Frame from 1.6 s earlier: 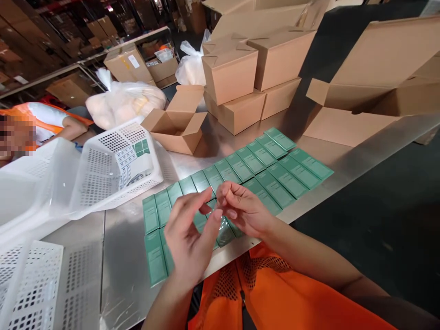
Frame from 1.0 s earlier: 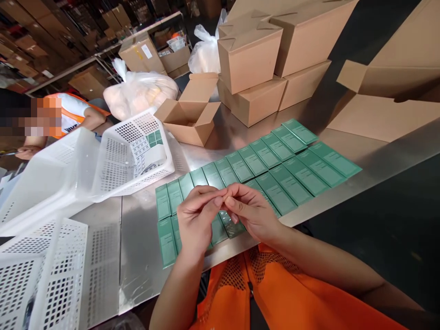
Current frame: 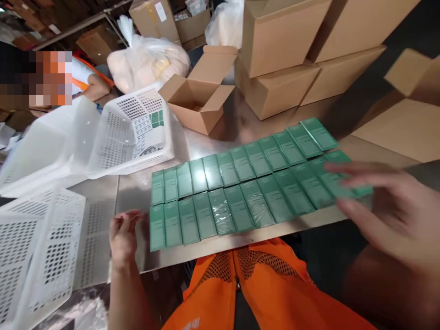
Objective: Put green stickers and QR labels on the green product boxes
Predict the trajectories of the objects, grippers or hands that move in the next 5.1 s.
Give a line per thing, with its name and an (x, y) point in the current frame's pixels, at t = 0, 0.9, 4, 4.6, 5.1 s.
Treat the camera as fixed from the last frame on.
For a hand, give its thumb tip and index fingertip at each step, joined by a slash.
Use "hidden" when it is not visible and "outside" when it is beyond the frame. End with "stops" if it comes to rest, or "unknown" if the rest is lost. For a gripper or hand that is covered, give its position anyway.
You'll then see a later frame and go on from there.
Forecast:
sheet of green stickers: hidden hidden outside (147, 257) (161, 238)
left hand: (128, 213)/(125, 218) (131, 207)/(144, 192) (2, 215)/outside (134, 247)/(119, 231) (124, 257)/(133, 261)
right hand: (330, 195)/(330, 176) (335, 145)/(342, 127) (225, 229)/(221, 207) (154, 239)/(159, 227) (172, 224)/(182, 200)

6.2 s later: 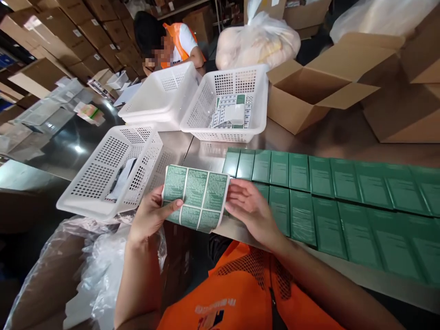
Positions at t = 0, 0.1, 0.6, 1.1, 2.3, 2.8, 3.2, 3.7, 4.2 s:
sheet of green stickers: (195, 197) (200, 203) (203, 209) (205, 208) (195, 233) (205, 247) (208, 247) (204, 248) (206, 215)
left hand: (184, 200)/(182, 187) (188, 204)/(188, 192) (190, 202)/(186, 194) (192, 199)/(187, 195) (192, 198)/(192, 212) (217, 207)/(213, 218) (217, 206)/(211, 217) (218, 206)/(207, 217) (186, 185)/(189, 202)
right hand: (225, 205)/(228, 183) (230, 196)/(235, 182) (225, 207)/(228, 195) (231, 200)/(232, 210) (234, 186)/(235, 188) (226, 186)/(228, 189) (226, 186)/(229, 190) (230, 186)/(235, 174) (212, 220)/(218, 205)

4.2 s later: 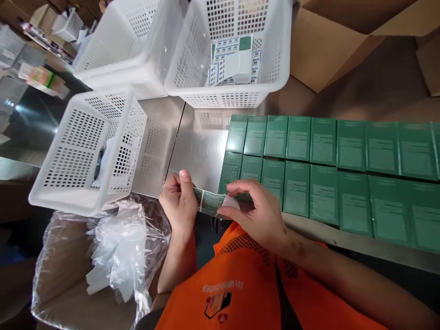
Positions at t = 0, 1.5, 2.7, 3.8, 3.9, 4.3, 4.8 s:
sheet of green stickers: (212, 204) (224, 252) (232, 210) (222, 203) (223, 202) (224, 196) (238, 219)
left hand: (182, 169)/(189, 188) (242, 195)/(235, 208) (188, 169)/(197, 180) (211, 185)/(214, 175) (212, 186)/(214, 175) (219, 188)/(218, 176) unknown
right hand: (220, 208)/(227, 191) (256, 171)/(254, 159) (230, 218)/(237, 205) (242, 204)/(233, 211) (238, 205)/(234, 208) (240, 205)/(229, 210) (289, 270)/(285, 284)

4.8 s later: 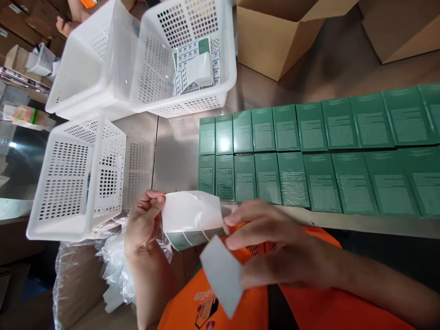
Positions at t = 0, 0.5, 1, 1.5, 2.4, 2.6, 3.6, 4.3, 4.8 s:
sheet of green stickers: (209, 219) (226, 238) (232, 235) (233, 233) (222, 189) (217, 196) hidden (251, 259) (250, 257)
green sticker: (223, 273) (247, 187) (244, 185) (244, 185) hidden hidden (246, 181) stops
green sticker: hidden hidden hidden hidden hidden hidden (284, 198) (262, 185) (263, 186)
right hand: (238, 260)/(238, 273) (252, 170)/(253, 172) (247, 169)/(251, 173) (247, 171)/(254, 163) (249, 186)/(245, 170) (245, 193)/(240, 174) (303, 183)/(304, 187) (273, 170)/(276, 173) (271, 170)/(279, 164)

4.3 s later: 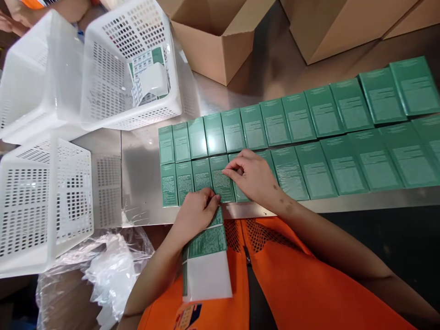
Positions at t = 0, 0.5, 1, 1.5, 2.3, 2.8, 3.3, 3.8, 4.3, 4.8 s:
sheet of green stickers: (206, 255) (206, 253) (182, 203) (180, 192) (167, 203) (172, 198) (170, 199) (161, 200) (163, 190) (166, 215)
green sticker: hidden hidden hidden hidden (162, 147) (169, 149) (171, 149) (164, 147) stops
green sticker: hidden hidden hidden hidden hidden hidden hidden hidden (139, 210) (169, 146)
left hand: (218, 195)/(213, 206) (217, 195)/(211, 208) (134, 172)/(143, 193) (140, 166)/(145, 183) (156, 158)/(160, 167) (161, 156)/(164, 166) (162, 157)/(158, 170) (119, 164)/(131, 162) (140, 174)/(142, 164) (163, 156)/(171, 163)
right hand: (225, 170)/(227, 173) (224, 170)/(230, 164) (191, 204)/(192, 183) unknown

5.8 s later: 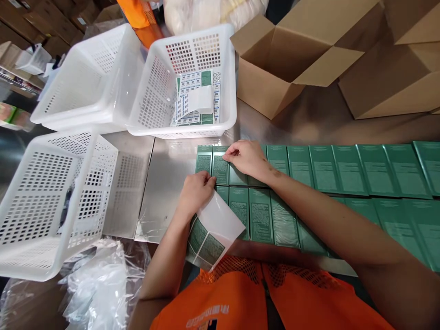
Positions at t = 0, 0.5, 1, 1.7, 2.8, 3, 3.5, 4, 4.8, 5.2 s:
sheet of green stickers: (213, 231) (208, 237) (200, 224) (218, 228) (174, 245) (208, 242) (219, 229) (218, 228) (229, 210) (233, 249)
green sticker: hidden hidden hidden hidden (252, 210) (242, 170) (238, 167) (236, 168) (244, 171) (244, 171)
green sticker: hidden hidden hidden hidden hidden hidden hidden hidden (227, 271) (280, 185)
left hand: (213, 177)/(210, 187) (196, 174)/(193, 180) (136, 171)/(144, 167) (192, 235)/(182, 196) (177, 175)/(180, 192) (227, 178)/(224, 184) (232, 177)/(228, 187) (233, 179)/(227, 189) (203, 159)/(206, 181) (259, 188)/(250, 193)
right hand: (224, 156)/(225, 158) (226, 155)/(231, 150) (218, 235)/(227, 196) (246, 220)/(240, 213) (264, 190)/(265, 192) (246, 155)/(247, 155) (241, 154)/(240, 156) (240, 155)/(244, 144) (251, 284)/(243, 295) (293, 169)/(294, 165)

